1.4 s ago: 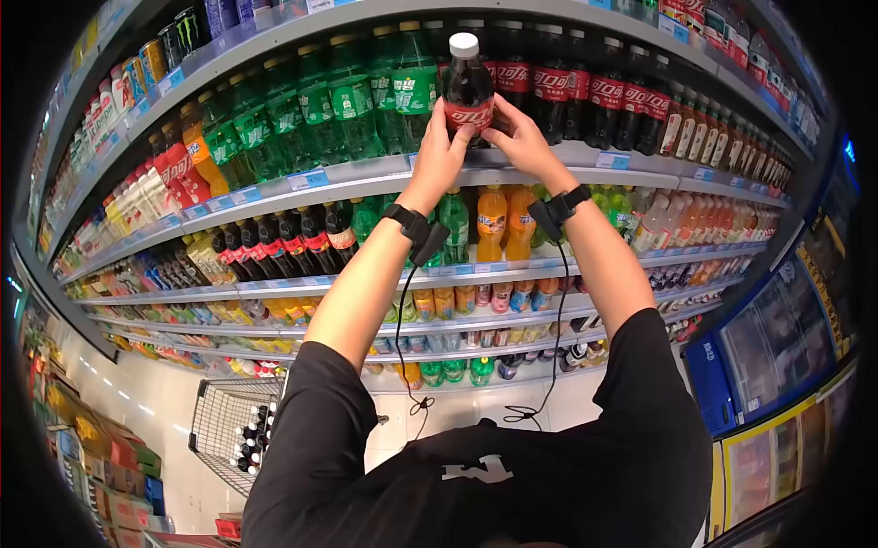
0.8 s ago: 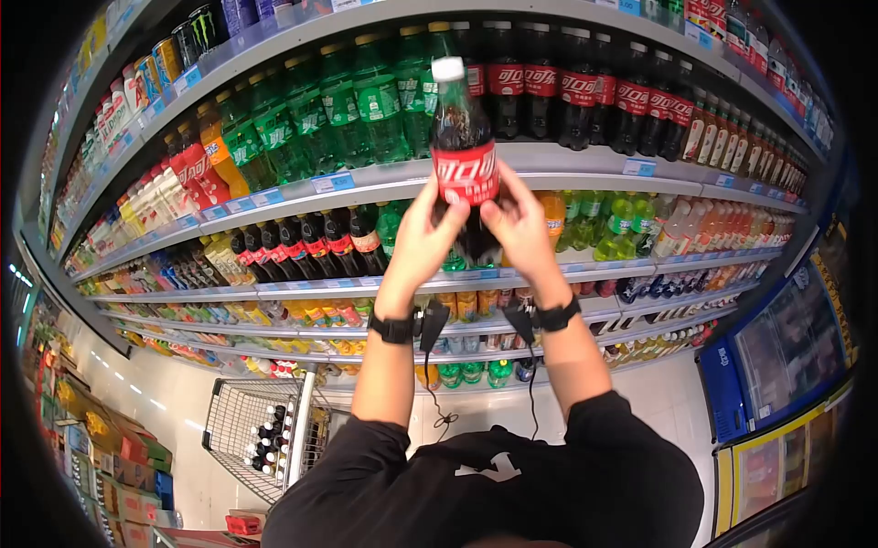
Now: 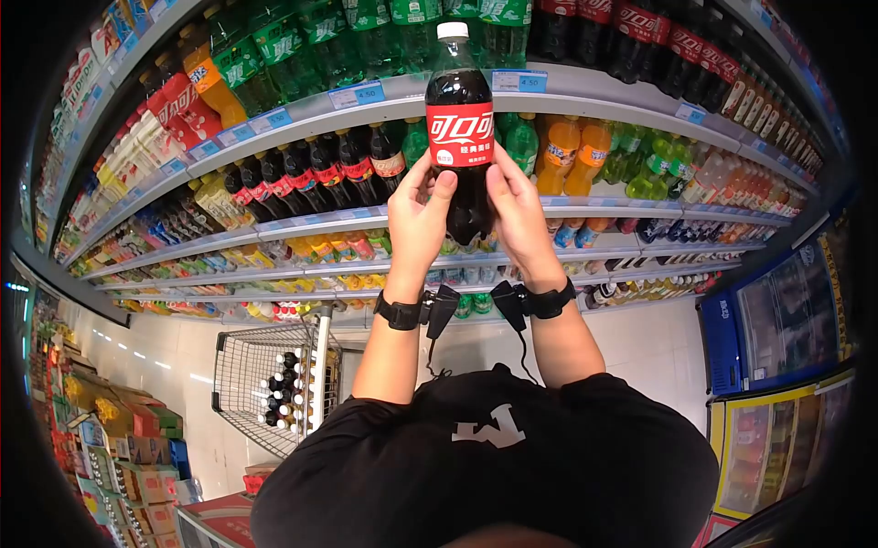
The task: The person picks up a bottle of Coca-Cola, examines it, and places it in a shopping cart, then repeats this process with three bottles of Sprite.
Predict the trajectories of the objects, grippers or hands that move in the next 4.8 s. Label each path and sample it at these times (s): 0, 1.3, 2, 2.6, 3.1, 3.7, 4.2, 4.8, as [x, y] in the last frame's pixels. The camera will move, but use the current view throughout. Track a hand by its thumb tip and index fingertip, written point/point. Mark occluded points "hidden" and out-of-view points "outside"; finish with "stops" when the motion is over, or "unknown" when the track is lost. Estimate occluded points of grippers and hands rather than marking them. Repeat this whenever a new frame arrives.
Coca-Cola bottle with white cap: [460, 137] [451, 143] [455, 147] [449, 149] [441, 155] [455, 157] [464, 171] [388, 228]
left hand: [460, 173]/[442, 146] [435, 183]/[423, 154] [437, 187]/[420, 155] [437, 191]/[428, 166] [428, 193]/[426, 173] [447, 199]/[427, 170] [446, 210]/[442, 188] [391, 264]/[371, 246]
right hand: [484, 168]/[482, 136] [484, 170]/[471, 133] [483, 177]/[470, 141] [486, 177]/[482, 136] [453, 197]/[454, 155] [460, 212]/[463, 160] [497, 206]/[486, 160] [431, 237]/[410, 192]

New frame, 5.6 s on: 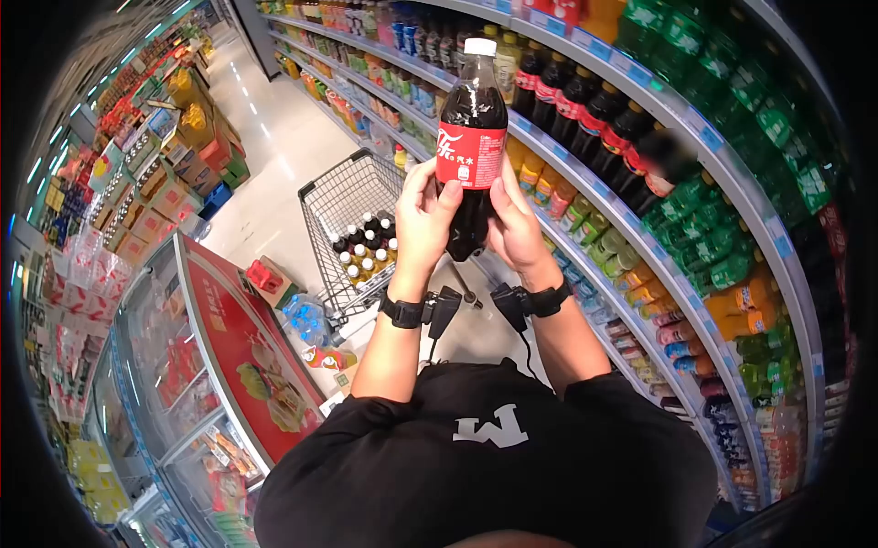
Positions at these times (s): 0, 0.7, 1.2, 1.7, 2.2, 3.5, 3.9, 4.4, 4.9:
Coca-Cola bottle with white cap: [471, 153] [321, 162] [294, 118] [334, 126] [372, 192] [380, 214] [381, 215] [389, 211] [389, 211]
left hand: [460, 180]/[450, 158] [325, 187]/[307, 169] [315, 142]/[290, 119] [348, 143]/[336, 121] [376, 199]/[370, 188] [372, 222]/[374, 216] [376, 225]/[373, 215] [343, 219]/[339, 217] [310, 305]/[309, 308]
right hand: [498, 176]/[483, 143] [335, 170]/[338, 140] [304, 125]/[298, 96] [334, 132]/[331, 109] [371, 195]/[371, 181] [379, 218]/[380, 207] [382, 218]/[379, 207] [391, 206]/[384, 186] [407, 198]/[407, 191]

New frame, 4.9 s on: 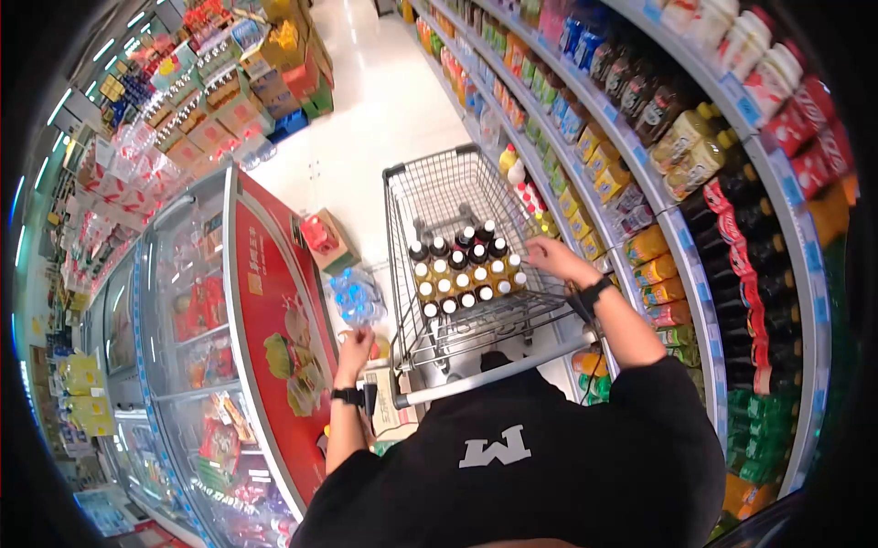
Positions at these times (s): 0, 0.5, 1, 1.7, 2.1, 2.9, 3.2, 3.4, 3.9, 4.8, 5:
left hand: [371, 332]/[368, 333] [403, 373]/[395, 364] [520, 375]/[517, 360] unknown
right hand: [527, 261]/[527, 247] [597, 370]/[608, 350] [653, 459]/[662, 444] unknown

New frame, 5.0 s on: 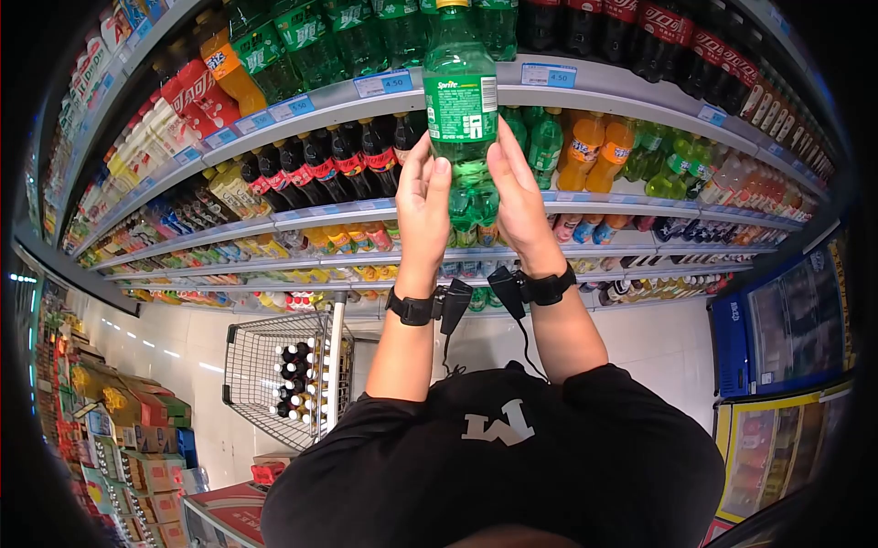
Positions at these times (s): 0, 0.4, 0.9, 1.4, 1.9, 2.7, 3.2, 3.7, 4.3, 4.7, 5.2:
green Sprite bottle with yellow cap: [462, 110] [458, 121] [458, 118] [468, 119] [475, 125] [471, 128] [464, 143] [335, 225] [193, 347] [177, 393] [171, 409]
left hand: [449, 161]/[430, 131] [454, 174]/[436, 143] [449, 169]/[431, 147] [448, 169]/[433, 140] [463, 177]/[444, 145] [446, 170]/[437, 146] [461, 189]/[437, 168] [354, 263]/[335, 244] [206, 377]/[196, 355] [191, 417]/[193, 389] [180, 427]/[177, 404]
right hand: [493, 146]/[485, 114] [471, 165]/[482, 114] [478, 157]/[485, 114] [490, 164]/[497, 122] [505, 164]/[509, 123] [491, 172]/[499, 125] [494, 181]/[491, 132] [374, 251]/[360, 195] [218, 359]/[205, 319] [191, 423]/[175, 371] [187, 433]/[168, 387]

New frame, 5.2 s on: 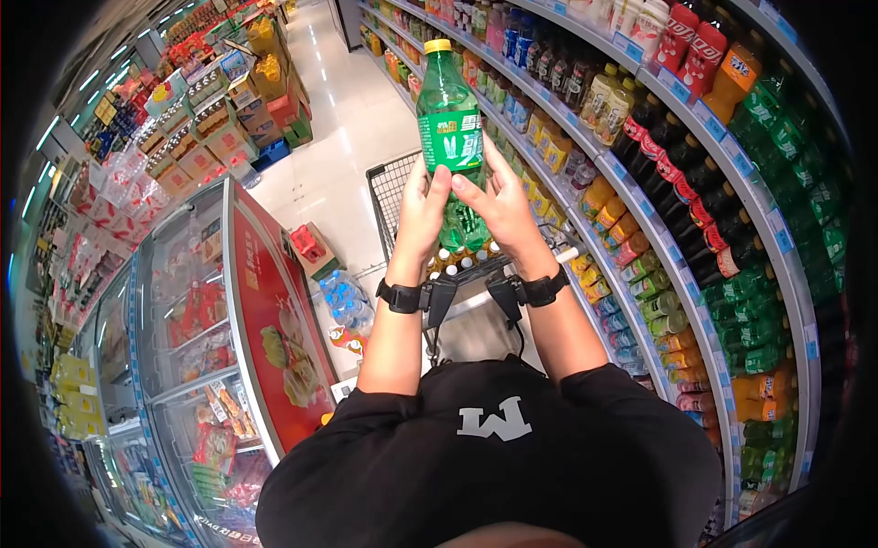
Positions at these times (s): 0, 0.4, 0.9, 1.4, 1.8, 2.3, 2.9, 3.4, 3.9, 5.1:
green Sprite bottle with yellow cap: [451, 142] [448, 139] [470, 154] [475, 127] [475, 149] [471, 175] [468, 190] [464, 187] [457, 168] [457, 168]
wire shopping cart: [446, 236] [446, 236] [446, 236] [446, 236] [446, 236] [446, 236] [446, 236] [446, 236] [446, 236] [431, 217]
left hand: [443, 165]/[450, 146] [449, 163]/[437, 130] [475, 195]/[455, 135] [483, 156]/[468, 122] [487, 174]/[474, 153] [479, 197]/[469, 182] [469, 206]/[466, 197] [455, 210]/[449, 197] [401, 228]/[397, 223] [383, 291]/[386, 295]
right hand: [451, 179]/[470, 128] [459, 162]/[478, 118] [466, 152]/[472, 99] [473, 123]/[476, 104] [476, 156]/[476, 147] [472, 184]/[470, 176] [471, 202]/[469, 195] [473, 200]/[468, 191] [482, 201]/[483, 196] [550, 229]/[556, 226]

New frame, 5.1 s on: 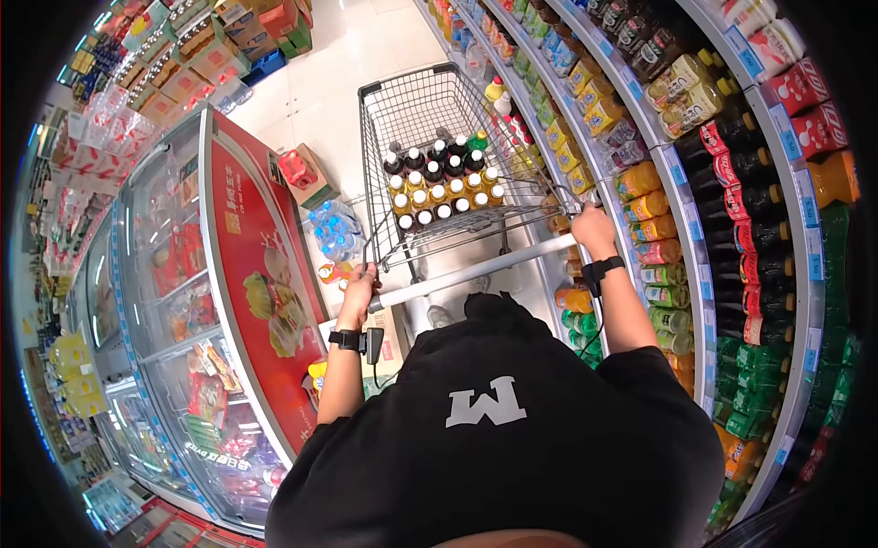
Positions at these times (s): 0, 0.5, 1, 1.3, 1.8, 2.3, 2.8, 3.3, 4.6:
wire shopping cart: [439, 178] [439, 142] [439, 121] [452, 114] [469, 122] [669, 343] stops
left hand: [373, 266]/[377, 268] [350, 231]/[343, 238] [350, 235]/[335, 234] [447, 168]/[446, 153] [488, 219]/[491, 192] [683, 341]/[683, 329] unknown
right hand: [581, 219]/[588, 213] [555, 179]/[563, 178] [549, 166]/[554, 155] [549, 174]/[559, 171] [606, 280]/[615, 274] [721, 395]/[727, 386] unknown

